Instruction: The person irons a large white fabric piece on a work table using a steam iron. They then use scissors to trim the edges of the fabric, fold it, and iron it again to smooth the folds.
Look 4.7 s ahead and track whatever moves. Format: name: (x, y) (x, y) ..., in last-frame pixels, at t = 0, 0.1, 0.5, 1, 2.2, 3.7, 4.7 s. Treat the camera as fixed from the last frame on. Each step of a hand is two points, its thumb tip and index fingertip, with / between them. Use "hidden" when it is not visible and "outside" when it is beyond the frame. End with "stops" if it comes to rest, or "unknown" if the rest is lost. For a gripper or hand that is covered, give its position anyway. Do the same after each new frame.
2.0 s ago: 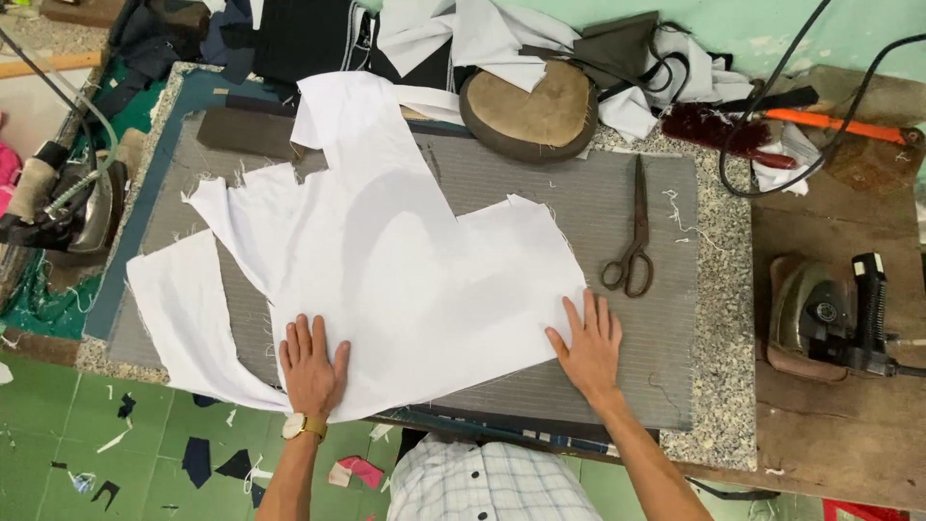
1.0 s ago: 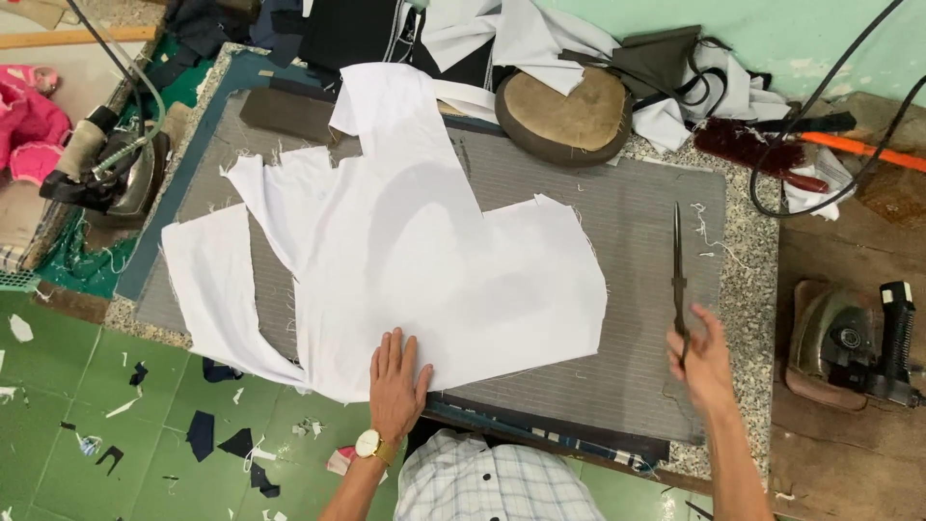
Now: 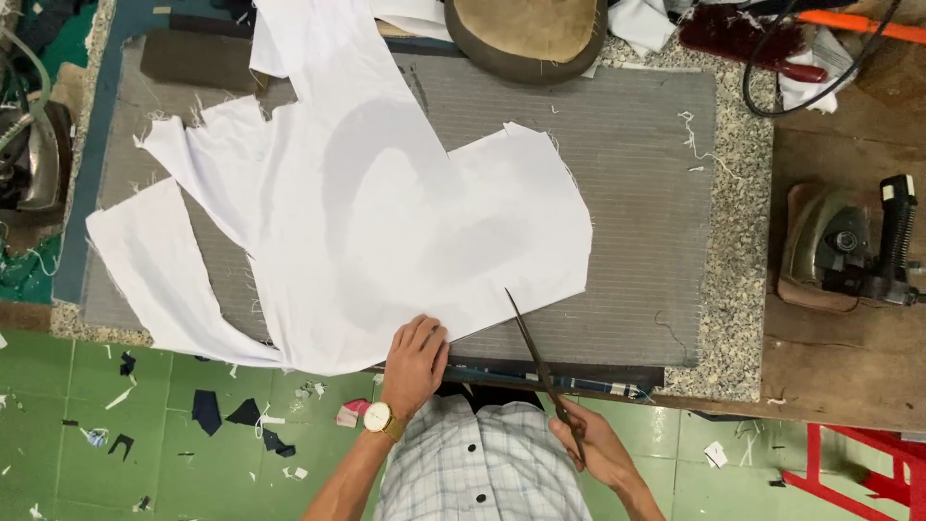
large dark metal scissors: (546, 379) (541, 369) (535, 359) (532, 361) (507, 303) (450, 213) (417, 150)
large white fabric piece: (354, 217) (354, 217) (354, 217) (354, 217) (347, 213) (340, 215) (335, 214)
right hand: (550, 418)/(548, 393) (543, 409)/(545, 385) (536, 402)/(542, 379) (533, 404)/(540, 384) (506, 338)/(504, 341) (449, 241)/(459, 267) (415, 177)/(433, 208)

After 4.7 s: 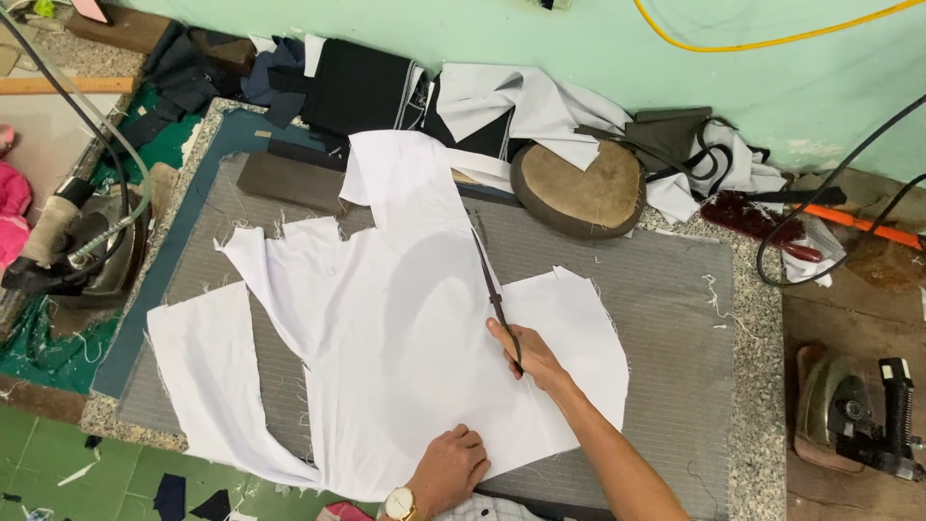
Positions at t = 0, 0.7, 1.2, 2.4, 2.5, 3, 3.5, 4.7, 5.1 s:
large dark metal scissors: (496, 301) (486, 281) (476, 258) (712, 378) (710, 377) (698, 366) (691, 362) (689, 377) (689, 377)
large white fabric piece: (405, 343) (406, 341) (401, 342) (426, 340) (426, 340) (426, 340) (426, 340) (402, 355) (389, 341)
small white fabric offcut: (582, 347) (582, 347) (582, 347) (578, 353) (574, 355) (609, 239) (599, 125) stops
left hand: (491, 459)/(478, 467) (490, 458)/(479, 465) (488, 459)/(477, 466) (552, 349)/(555, 325) (547, 350)/(552, 333) (641, 217)/(635, 201) (444, 362)/(431, 343) (358, 458)/(350, 453) (342, 417)/(343, 419)
right hand: (488, 320)/(496, 346) (478, 299)/(481, 318) (465, 274)/(485, 301) (681, 410)/(692, 398) (680, 408)/(696, 391) (668, 403)/(689, 381) (675, 406)/(690, 373) (527, 419)/(524, 410) (485, 325)/(484, 319)

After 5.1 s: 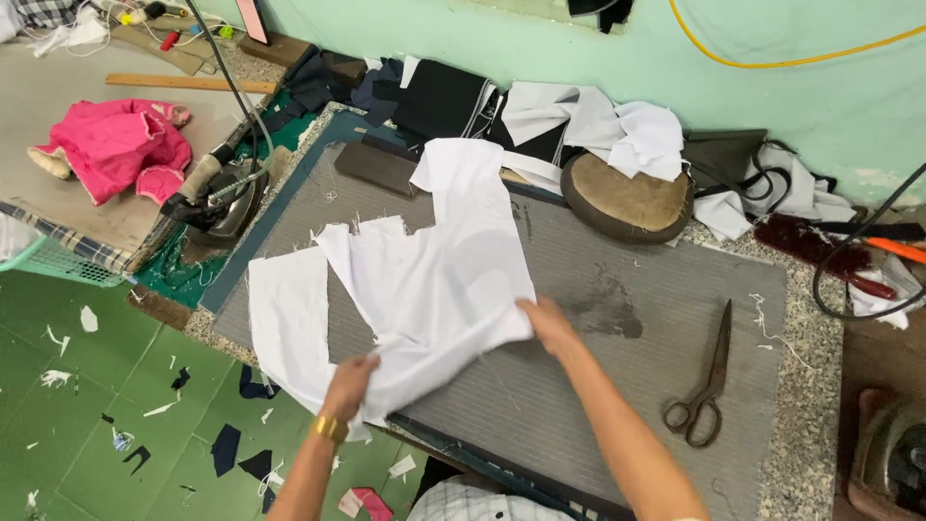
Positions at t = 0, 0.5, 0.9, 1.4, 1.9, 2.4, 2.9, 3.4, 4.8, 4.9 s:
large dark metal scissors: (709, 386) (709, 386) (709, 386) (709, 386) (709, 386) (709, 386) (709, 386) (731, 356) (712, 338) (712, 338)
large white fabric piece: (427, 297) (365, 184) (448, 306) (487, 351) (499, 361) (516, 369) (519, 393) (526, 402) (531, 396) (527, 393)
left hand: (378, 357)/(379, 365) (183, 280)/(197, 290) (414, 397)/(423, 411) (528, 483)/(521, 488) (405, 375)/(386, 346) (393, 408)/(398, 413) (418, 247)/(427, 226) (432, 239)/(437, 237) (280, 235)/(282, 242) (267, 229)/(266, 237)
right hand: (513, 300)/(515, 300) (544, 128)/(519, 114) (591, 295)/(589, 292) (640, 345)/(633, 343) (601, 435)/(607, 455) (605, 468)/(619, 483) (656, 435)/(681, 425) (663, 377)/(697, 375) (698, 377)/(709, 380) (689, 367)/(701, 371)

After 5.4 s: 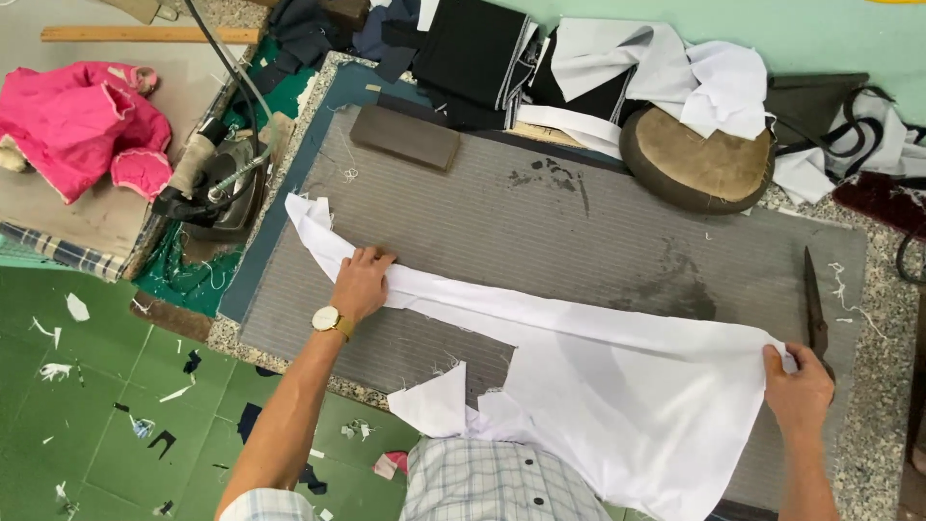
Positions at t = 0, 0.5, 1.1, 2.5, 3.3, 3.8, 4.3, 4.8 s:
large white fabric piece: (586, 376) (592, 384) (598, 376) (599, 376) (567, 428) (569, 349) (570, 331) (572, 332)
left hand: (383, 276)/(394, 255) (357, 279)/(361, 272) (354, 305)/(364, 290) (379, 291)/(379, 288) (263, 329)/(270, 322) (338, 221)/(324, 229) (332, 206)/(309, 192) (319, 256)/(295, 262)
right hand: (769, 348)/(783, 347) (806, 381)/(806, 376) (823, 375)/(818, 370) unknown

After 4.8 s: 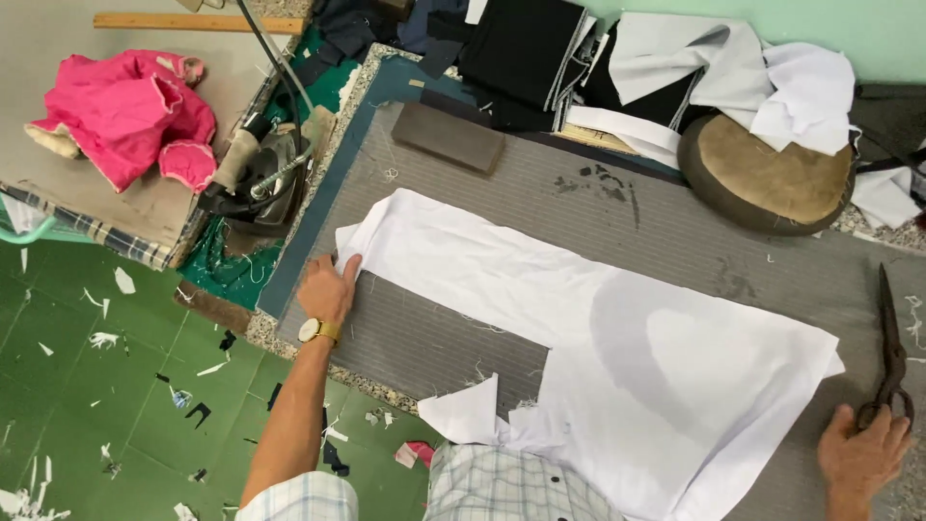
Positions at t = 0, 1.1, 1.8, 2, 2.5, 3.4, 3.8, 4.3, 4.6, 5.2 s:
large white fabric piece: (608, 347) (596, 344) (590, 334) (594, 333) (593, 347) (624, 359) (666, 373) (652, 365) (631, 363) (634, 371)
left hand: (354, 258)/(331, 262) (355, 221)/(359, 219) (408, 246)/(392, 217) (412, 248)/(396, 220) (595, 372)/(593, 332) (726, 507)/(724, 518) outside (698, 446)/(684, 422) (655, 366)/(650, 332) (641, 359)/(636, 325)
right hand: (850, 404)/(884, 408) (722, 489)/(734, 504) (721, 494)/outside (736, 506)/(750, 513) (829, 417)/(846, 420) (824, 366)/(819, 363) (882, 352)/(874, 346) (876, 438)/(862, 467) (769, 442)/(769, 450) (861, 465)/(864, 447)

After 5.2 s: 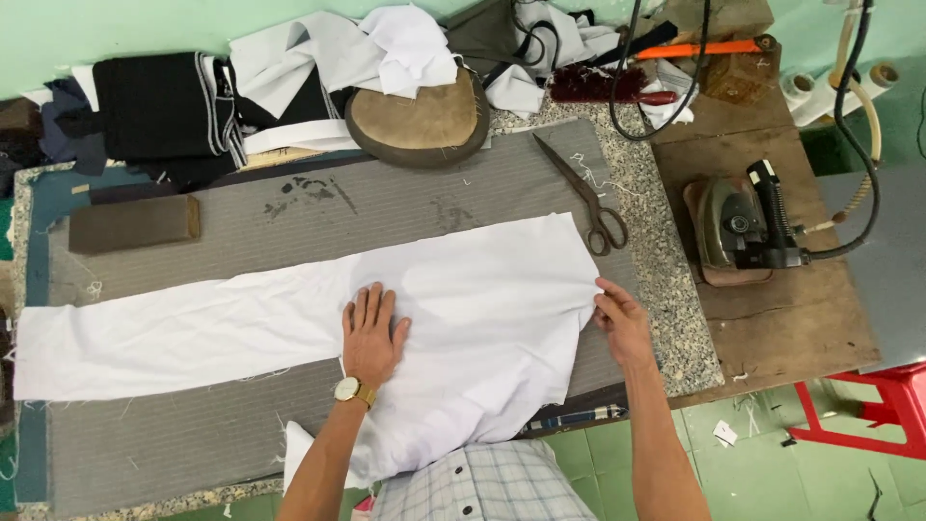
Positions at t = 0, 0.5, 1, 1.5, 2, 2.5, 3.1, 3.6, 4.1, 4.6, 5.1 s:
large white fabric piece: (405, 333) (406, 319) (411, 320) (399, 326) (406, 318) (395, 320) (395, 320) (395, 320) (394, 317) (402, 319) (401, 324)
left hand: (407, 319)/(392, 293) (494, 392)/(481, 356) (437, 379)/(429, 351) (195, 344)/(158, 337) (127, 330)/(95, 318) (261, 311)/(233, 285) (330, 312)/(309, 283) stops
right hand: (595, 298)/(595, 283) (578, 316)/(582, 315) (583, 305)/(601, 288) (507, 254)/(531, 228) (502, 251)/(534, 223) (433, 296)/(440, 259) (576, 245)/(586, 218) (571, 255)/(584, 216) (563, 305)/(575, 315) (584, 282)/(580, 280) (589, 305)/(602, 296)

